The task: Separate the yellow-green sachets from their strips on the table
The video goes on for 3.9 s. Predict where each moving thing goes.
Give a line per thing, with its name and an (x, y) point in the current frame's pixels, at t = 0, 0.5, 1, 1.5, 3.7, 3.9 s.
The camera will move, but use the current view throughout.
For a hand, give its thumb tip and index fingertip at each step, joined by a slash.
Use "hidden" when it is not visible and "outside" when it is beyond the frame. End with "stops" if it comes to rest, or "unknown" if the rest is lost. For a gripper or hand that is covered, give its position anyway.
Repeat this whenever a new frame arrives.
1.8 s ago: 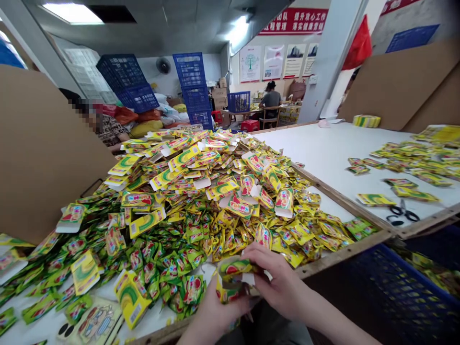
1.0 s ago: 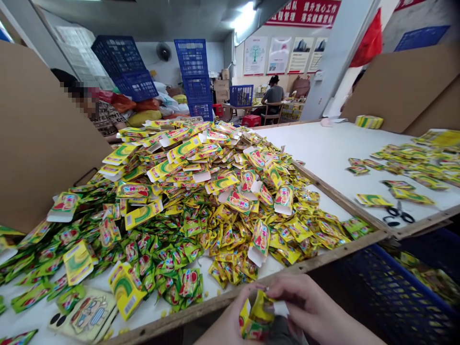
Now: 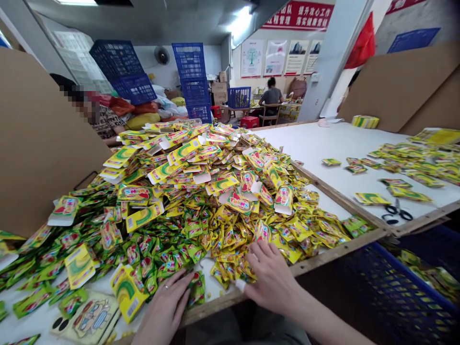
green sachet: (196, 286) (210, 266) hidden hidden hidden hidden
yellow sachet bunch: hidden (227, 276) (257, 279) (302, 266) hidden hidden
yellow-green carton: (263, 233) (263, 233) (263, 233) (279, 231) (292, 249) (306, 213)
left hand: (189, 294)/(195, 276) (207, 264)/(209, 254) (245, 272)/(249, 264) (257, 240)/(268, 231) (295, 282)/(298, 290) (282, 260)/(288, 248)
right hand: (246, 277)/(248, 263) (250, 261)/(235, 263) (262, 280)/(258, 267) (309, 267)/(301, 260) (295, 284)/(292, 283) (322, 233)/(316, 232)

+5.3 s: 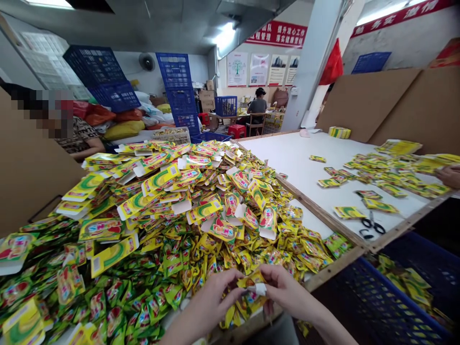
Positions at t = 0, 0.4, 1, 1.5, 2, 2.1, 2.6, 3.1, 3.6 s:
yellow sachet bunch: (250, 285) (271, 279) (230, 291) (225, 282) hidden hidden hidden hidden hidden
yellow-green carton: (221, 229) (218, 253) (212, 302) (221, 318) outside outside outside (303, 197) hidden
right hand: (253, 287)/(247, 281) (269, 271)/(266, 269) (227, 290)/(227, 283) (231, 282)/(230, 272) (244, 316)/(227, 330) (246, 319)/(225, 333) (248, 331)/outside (309, 221)/(305, 211) (262, 265)/(251, 264)

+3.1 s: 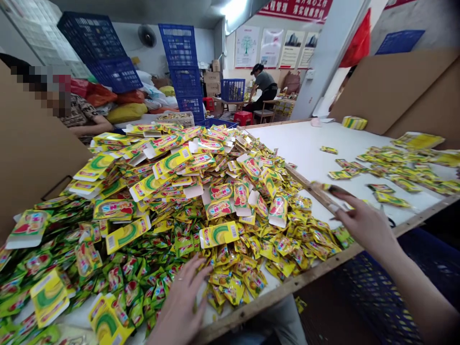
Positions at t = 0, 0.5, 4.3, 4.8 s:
yellow sachet bunch: hidden hidden (224, 254) (231, 280)
yellow-green carton: hidden hidden (218, 285) (227, 296)
left hand: (207, 297)/(214, 270) (192, 275)/(196, 267) (236, 303)/(238, 258) (241, 298)/(245, 276)
right hand: (329, 211)/(323, 201) (275, 251)/(264, 250) (233, 260)/(226, 258) (252, 279)/(231, 282)

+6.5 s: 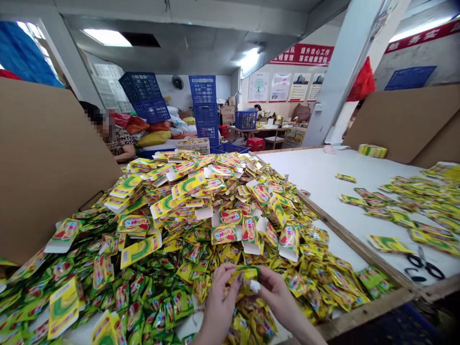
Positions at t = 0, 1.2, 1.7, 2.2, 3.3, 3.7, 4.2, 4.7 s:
yellow-green sachet bunch: (246, 278) (224, 288) hidden hidden hidden hidden hidden hidden
yellow-green carton: (224, 234) (215, 319) (226, 303) (262, 319) hidden hidden hidden hidden
yellow sachet bunch: hidden hidden hidden hidden (222, 288) (247, 282) (294, 288) (265, 286)
yellow-green carton: (250, 233) (250, 233) (250, 233) (250, 233) (250, 233) (250, 233) (255, 260) (210, 279)
left hand: (237, 272)/(242, 270) (232, 338)/(231, 303) (252, 309)/(243, 294) (267, 342)/(263, 292) (203, 278)/(208, 277) (242, 291)/(245, 290) (251, 258)/(264, 251) (218, 276)/(219, 265)
right hand: (248, 283)/(245, 271) (238, 295)/(227, 303) (248, 307)/(233, 313) unknown

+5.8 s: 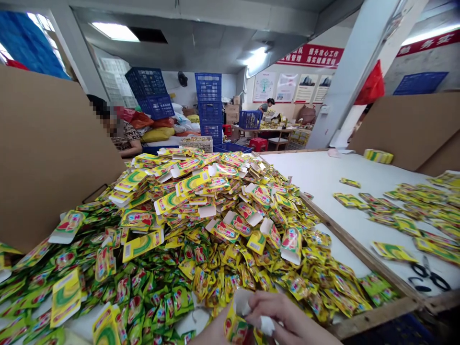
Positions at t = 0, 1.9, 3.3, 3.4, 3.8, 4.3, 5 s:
yellow sachet bunch: hidden (259, 274) (238, 278) (239, 287) hidden hidden hidden
yellow-green carton: (224, 231) (224, 231) (227, 304) (228, 309) (238, 316) (341, 214) hidden
right hand: (259, 321)/(246, 333) (261, 273)/(252, 270) (250, 280)/(233, 279) (252, 287)/(232, 289) (258, 310)/(246, 330) (321, 234)/(319, 224) (242, 260)/(245, 263)

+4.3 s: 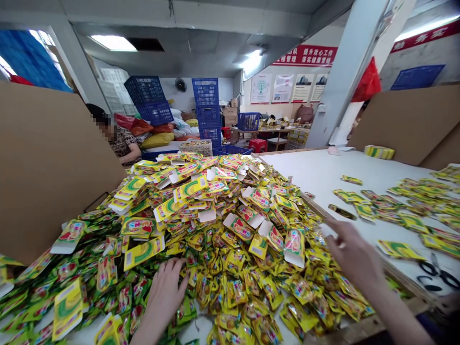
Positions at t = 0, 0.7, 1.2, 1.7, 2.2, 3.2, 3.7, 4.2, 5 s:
yellow sachet bunch: hidden (244, 261) (235, 265) (266, 277) (309, 286) (251, 337) hidden hidden hidden
yellow-green carton: (239, 228) (239, 228) (239, 228) (239, 228) (249, 240) outside outside outside hidden
left hand: (190, 268)/(191, 261) (209, 236)/(206, 235) (223, 271)/(218, 253) (254, 266)/(254, 263) (252, 237)/(251, 231) outside/(263, 321) outside/(272, 332) outside/(270, 315) (178, 293)/(179, 291)
right hand: (323, 234)/(321, 223) (244, 262)/(247, 266) (245, 268)/(246, 271) (271, 283)/(267, 273) (315, 285)/(312, 276) (276, 343)/(247, 339) outside unknown

